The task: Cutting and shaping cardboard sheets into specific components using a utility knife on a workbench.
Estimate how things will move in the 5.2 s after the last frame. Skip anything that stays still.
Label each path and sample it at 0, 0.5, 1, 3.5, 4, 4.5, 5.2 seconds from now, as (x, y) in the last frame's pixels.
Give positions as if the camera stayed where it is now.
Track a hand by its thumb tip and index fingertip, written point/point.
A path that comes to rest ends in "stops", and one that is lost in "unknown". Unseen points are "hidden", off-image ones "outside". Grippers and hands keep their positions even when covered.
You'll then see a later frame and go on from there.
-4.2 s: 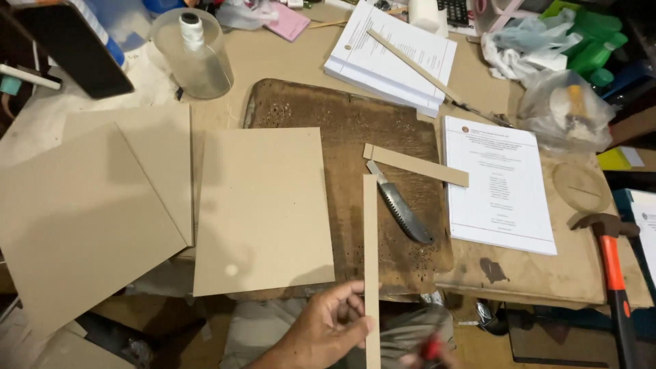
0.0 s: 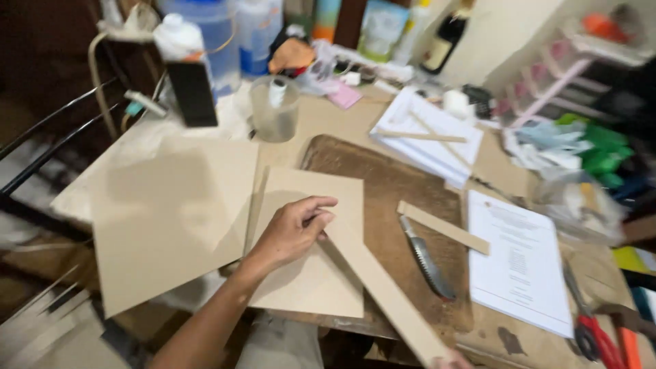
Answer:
wide cardboard strip: (384, 292) (390, 312) (394, 329) hidden hidden (254, 296) (330, 302)
cardboard sheet with pale spot: (305, 246) (306, 248) (329, 277) (448, 340) (459, 337) (300, 261) (338, 264)
left hand: (319, 213)/(330, 199) (272, 243)/(243, 213) (272, 346)/(257, 312) unknown

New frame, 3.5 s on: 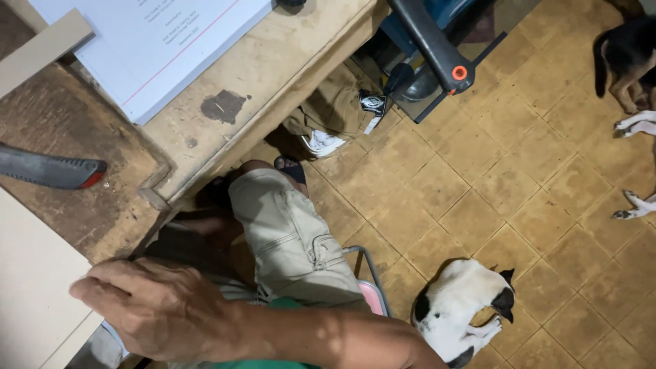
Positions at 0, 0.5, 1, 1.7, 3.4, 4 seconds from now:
wide cardboard strip: hidden hidden (87, 333) (35, 330) outside outside
cardboard gauge strip with stepped tip: (31, 56) (31, 56) (31, 56) (31, 56) (31, 56) (11, 43)
cardboard sheet with pale spot: (26, 287) outside (28, 294) outside outside outside
right hand: (95, 295)/(76, 284) (82, 299)/(66, 286) (93, 307)/(64, 290) (87, 268)/(95, 223) outside (13, 71)/(11, 55)

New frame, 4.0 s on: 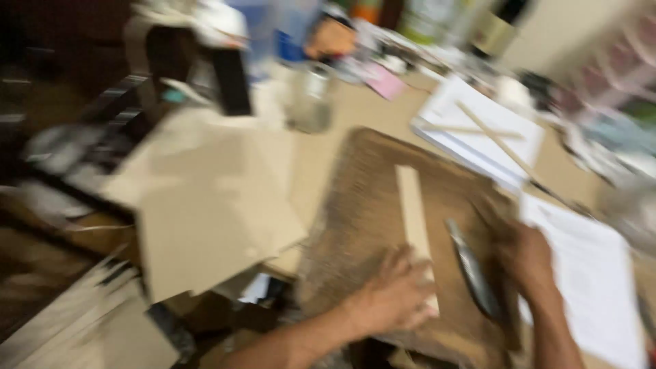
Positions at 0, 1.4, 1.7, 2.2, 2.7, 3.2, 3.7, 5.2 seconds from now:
wide cardboard strip: (415, 231) (401, 229) stops
cardboard gauge strip with stepped tip: (502, 231) (426, 316) (426, 297) (475, 311) (456, 300) stops
cardboard sheet with pale spot: (220, 210) (179, 183) (195, 193) (311, 212) (330, 210) (332, 211) (331, 212) (346, 213)
left hand: (432, 318)/(430, 288) (125, 235)/(123, 226) (136, 242)/(138, 234) (266, 243)/(252, 226) (286, 239)/(273, 216) (292, 243)/(272, 216) (291, 245)/(266, 217) (304, 244)/(285, 218)
right hand: (501, 245)/(502, 237) (403, 315)/(399, 276) (408, 306)/(414, 261) (438, 308)/(438, 277) (414, 304)/(410, 279) stops

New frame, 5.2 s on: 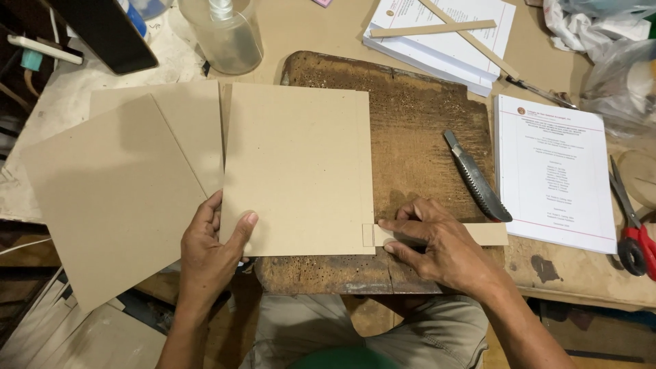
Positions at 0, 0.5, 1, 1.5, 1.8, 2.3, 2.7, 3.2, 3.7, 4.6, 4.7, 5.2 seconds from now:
wide cardboard strip: (366, 172) (366, 172) (366, 172) (366, 172) (366, 172) (366, 172) (366, 172) (366, 172) (366, 172) (365, 158) stops
cardboard gauge strip with stepped tip: (435, 235) (435, 234) (435, 233) (436, 233) (435, 234) (436, 233) (436, 232) (436, 233) (420, 240) (351, 70) (352, 71) (400, 67)
left hand: (252, 218)/(226, 190) (286, 234)/(218, 185) (296, 239)/(220, 185) (296, 238)/(219, 186) (302, 239)/(219, 185) (345, 240)/(302, 177) (366, 240)/(336, 177) (367, 240)/(337, 177) (357, 240)/(362, 159) (353, 234)/(360, 158) (353, 235)/(360, 157) (346, 232)/(359, 158)
right hand: (387, 250)/(378, 225) (387, 249)/(378, 226) (387, 250)/(380, 225) (387, 249)/(378, 224) (386, 248)/(380, 225) (388, 250)/(380, 224) (388, 250)/(378, 226) (388, 249)/(378, 226) (408, 208)/(389, 186) (356, 95)/(344, 92) (359, 98)/(345, 90) (385, 84)/(383, 65)

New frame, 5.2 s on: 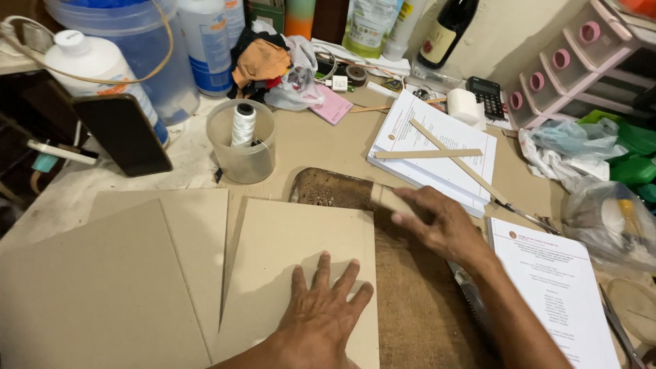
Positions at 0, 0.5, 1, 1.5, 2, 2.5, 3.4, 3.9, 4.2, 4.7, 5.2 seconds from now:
cardboard gauge strip with stepped tip: (412, 208) (423, 222) (380, 206) (376, 208) (440, 233) (426, 227) (426, 225) (379, 210) (380, 209) (415, 220) (426, 224)
left hand: outside/(368, 285) outside/(369, 284) (357, 348)/(367, 287) outside/(368, 284) (340, 356)/(369, 283) outside/(368, 283) (359, 354)/(369, 285) (349, 346)/(367, 287) (349, 348)/(367, 287) (343, 352)/(366, 288) (353, 332)/(366, 288)
right hand: (396, 218)/(392, 193) (392, 234)/(384, 215) (382, 225)/(364, 207) (384, 232)/(362, 208) (402, 237)/(395, 216) (386, 238)/(380, 220) (394, 229)/(385, 208) (390, 236)/(370, 201) (388, 235)/(370, 204) (390, 224)/(385, 207) (388, 237)/(379, 219)

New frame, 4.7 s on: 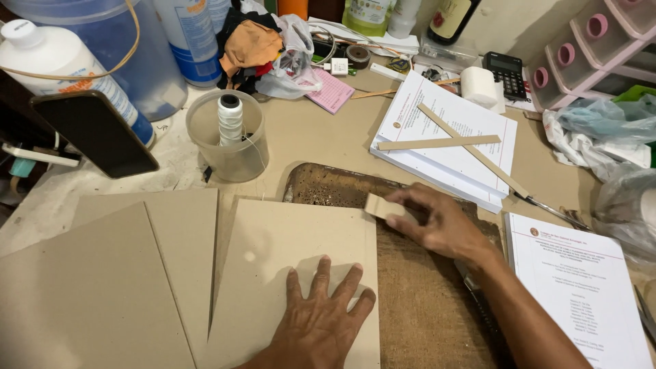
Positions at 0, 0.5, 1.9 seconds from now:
cardboard gauge strip with stepped tip: (420, 221) (433, 227) (431, 229)
left hand: (340, 366)/(367, 295) (351, 344)/(367, 295) (355, 329)/(367, 295)
right hand: (393, 224)/(388, 205) (391, 238)/(382, 217) (389, 239)/(382, 220)

